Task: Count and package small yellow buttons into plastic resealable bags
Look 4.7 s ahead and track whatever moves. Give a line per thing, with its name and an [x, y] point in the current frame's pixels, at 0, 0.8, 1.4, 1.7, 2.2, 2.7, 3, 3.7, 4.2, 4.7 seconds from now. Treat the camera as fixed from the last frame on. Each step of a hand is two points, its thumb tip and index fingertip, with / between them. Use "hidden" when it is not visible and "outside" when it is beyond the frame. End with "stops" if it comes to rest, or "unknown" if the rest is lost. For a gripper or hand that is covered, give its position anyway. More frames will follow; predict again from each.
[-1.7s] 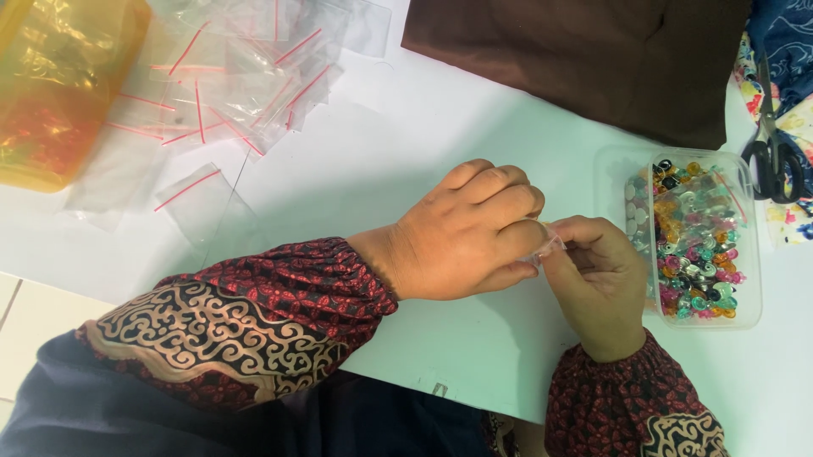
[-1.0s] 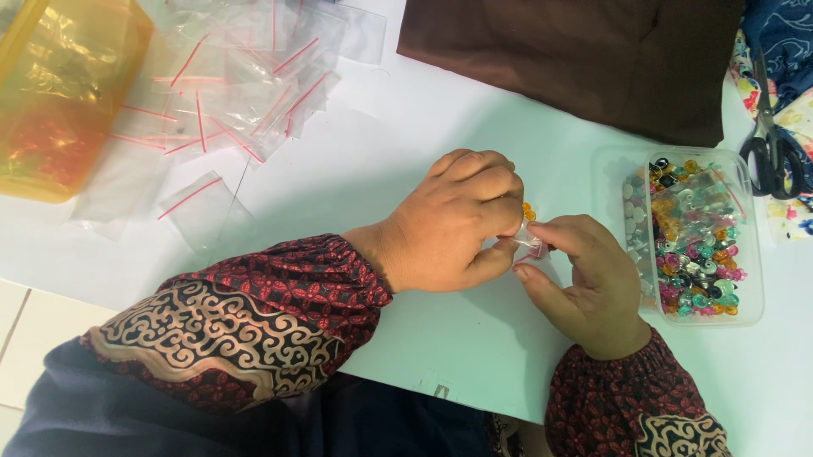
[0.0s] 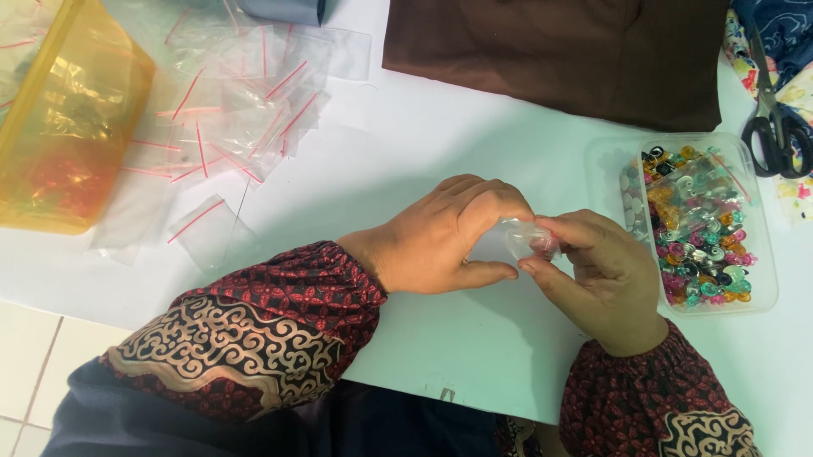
small clear zip bag with red seal: [523, 240] [523, 232] [518, 234] [519, 234] [520, 239] [514, 251] [512, 255] [513, 256] [508, 249] [506, 247]
left hand: [516, 274]/[526, 220] [504, 249]/[525, 209] [505, 250]/[523, 216] [500, 251]/[527, 215] [503, 252]/[529, 225] [507, 264]/[535, 230] [507, 270]/[535, 237] [504, 273]/[532, 242] [496, 260]/[527, 224] [503, 256]/[531, 212]
right hand: [526, 265]/[536, 224] [547, 225]/[552, 202] [538, 230]/[534, 209] [537, 236]/[524, 224] [529, 244]/[527, 240] [523, 253]/[522, 251] [520, 258]/[518, 246] [516, 258]/[515, 253] [528, 246]/[523, 244] [521, 245]/[518, 247]

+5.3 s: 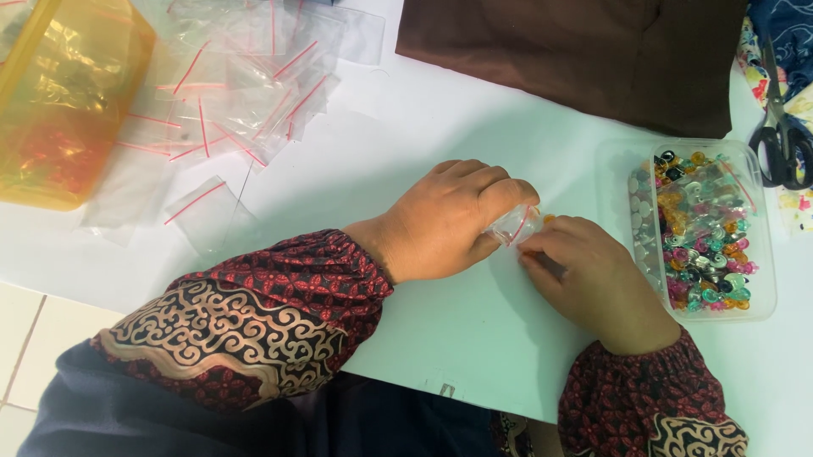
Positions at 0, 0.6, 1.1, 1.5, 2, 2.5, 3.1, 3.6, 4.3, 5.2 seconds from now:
small yellow button: [547, 220] [547, 220] hidden hidden hidden hidden [542, 239] hidden hidden hidden
left hand: [493, 230]/[527, 202] [501, 240]/[532, 199] [526, 253]/[548, 205] [511, 255]/[536, 205] [508, 228]/[524, 184] [504, 238]/[529, 197] [508, 256]/[533, 212] [509, 253]/[534, 202] [515, 251]/[534, 201] [510, 252]/[534, 208]
right hand: [525, 258]/[524, 256] [592, 210]/[588, 204] [564, 250]/[558, 230] [561, 235]/[563, 238] [530, 216]/[520, 218] [577, 213]/[572, 218] [543, 242]/[549, 243] [542, 246]/[538, 242] outside/[773, 221] [732, 228]/[726, 216]

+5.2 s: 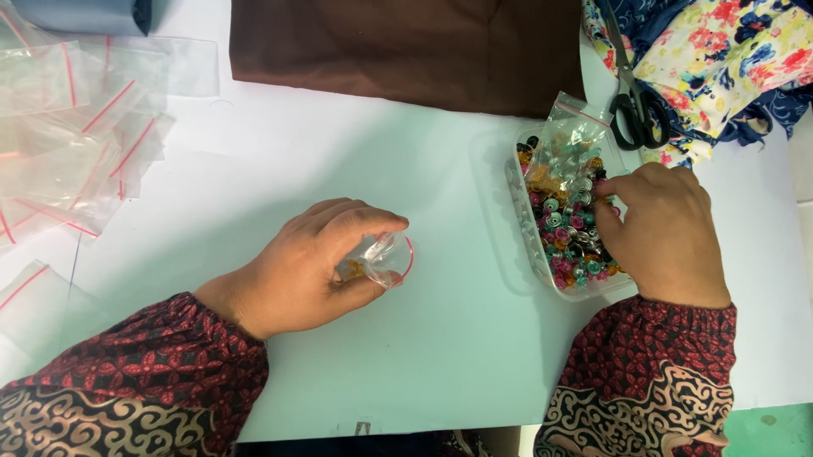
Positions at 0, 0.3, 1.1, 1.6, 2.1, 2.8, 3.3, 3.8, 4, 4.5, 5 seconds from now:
small clear zip bag with red seal: [380, 259] [396, 274] [396, 281] [395, 280] [393, 275] [394, 281] [387, 258] [382, 243] [372, 231] [342, 232] [353, 231]
small yellow button: hidden hidden hidden hidden hidden hidden hidden hidden hidden [430, 210] [401, 250]
left hand: [392, 276]/[400, 230] [398, 291]/[414, 247] [396, 299]/[415, 255] [394, 297]/[414, 252] [393, 294]/[412, 247] [394, 300]/[413, 253] [397, 288]/[405, 228] [386, 267]/[395, 217] [374, 250]/[377, 198] [359, 205]/[353, 165] [339, 221]/[347, 193]
right hand: [606, 200]/[599, 189] [533, 233]/[542, 228] [591, 185]/[567, 163] [558, 188]/[562, 189] [539, 172]/[539, 134] [560, 170]/[548, 161] [549, 174]/[546, 161] [536, 162]/[528, 140] [532, 154]/[528, 143] [427, 216]/[423, 202] [409, 252]/[388, 240]

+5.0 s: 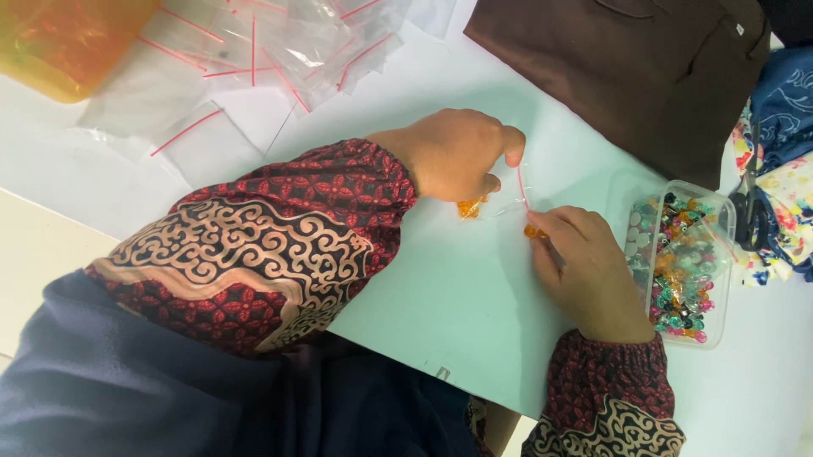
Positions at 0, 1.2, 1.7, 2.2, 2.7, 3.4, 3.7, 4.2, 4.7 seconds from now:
right hand: [541, 235]/[530, 216] [725, 229]/[713, 206] [710, 212]/[693, 183] [688, 210]/[682, 201] [707, 204]/[720, 186] [696, 201]/[700, 197] [739, 204]/[741, 197] [601, 225]/[591, 225] [563, 228]/[556, 225]

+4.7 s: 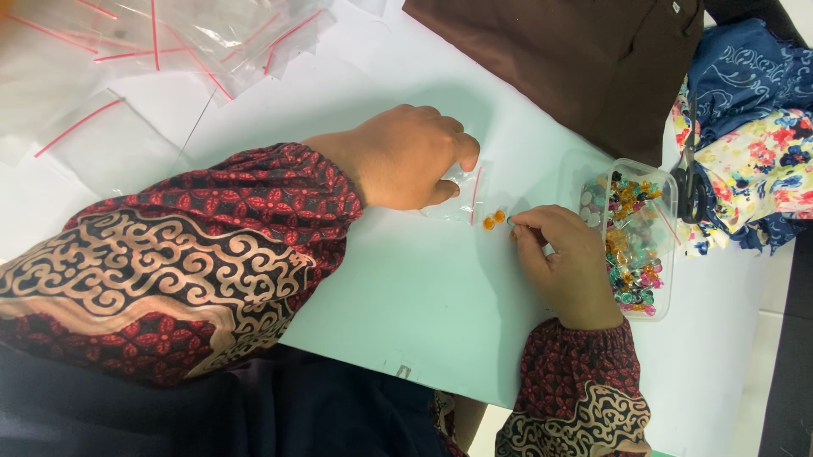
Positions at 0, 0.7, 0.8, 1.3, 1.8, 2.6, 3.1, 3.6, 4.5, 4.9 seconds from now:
small yellow button: hidden hidden hidden hidden [653, 216] hidden hidden [516, 214] stops
right hand: [518, 224]/[511, 220] [672, 213]/[675, 205] [658, 207]/[656, 195] [628, 218]/[624, 205] [654, 220]/[648, 204] [541, 218]/[535, 209] [519, 226]/[515, 217] [514, 229]/[517, 213] [508, 235]/[512, 218] [508, 237]/[512, 220]

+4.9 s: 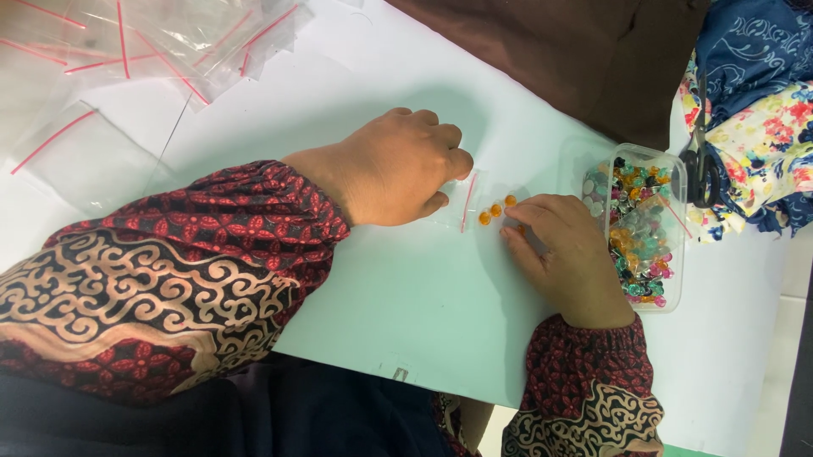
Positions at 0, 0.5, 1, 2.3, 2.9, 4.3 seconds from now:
zip bag filled with yellow buttons: [648, 226] [648, 226] [648, 226] [648, 226] [645, 227] [647, 188]
right hand: [504, 230]/[507, 212] [506, 230]/[507, 212] [506, 234]/[503, 213] [529, 221]/[508, 190] [676, 222]/[694, 205] [667, 209]/[675, 192]

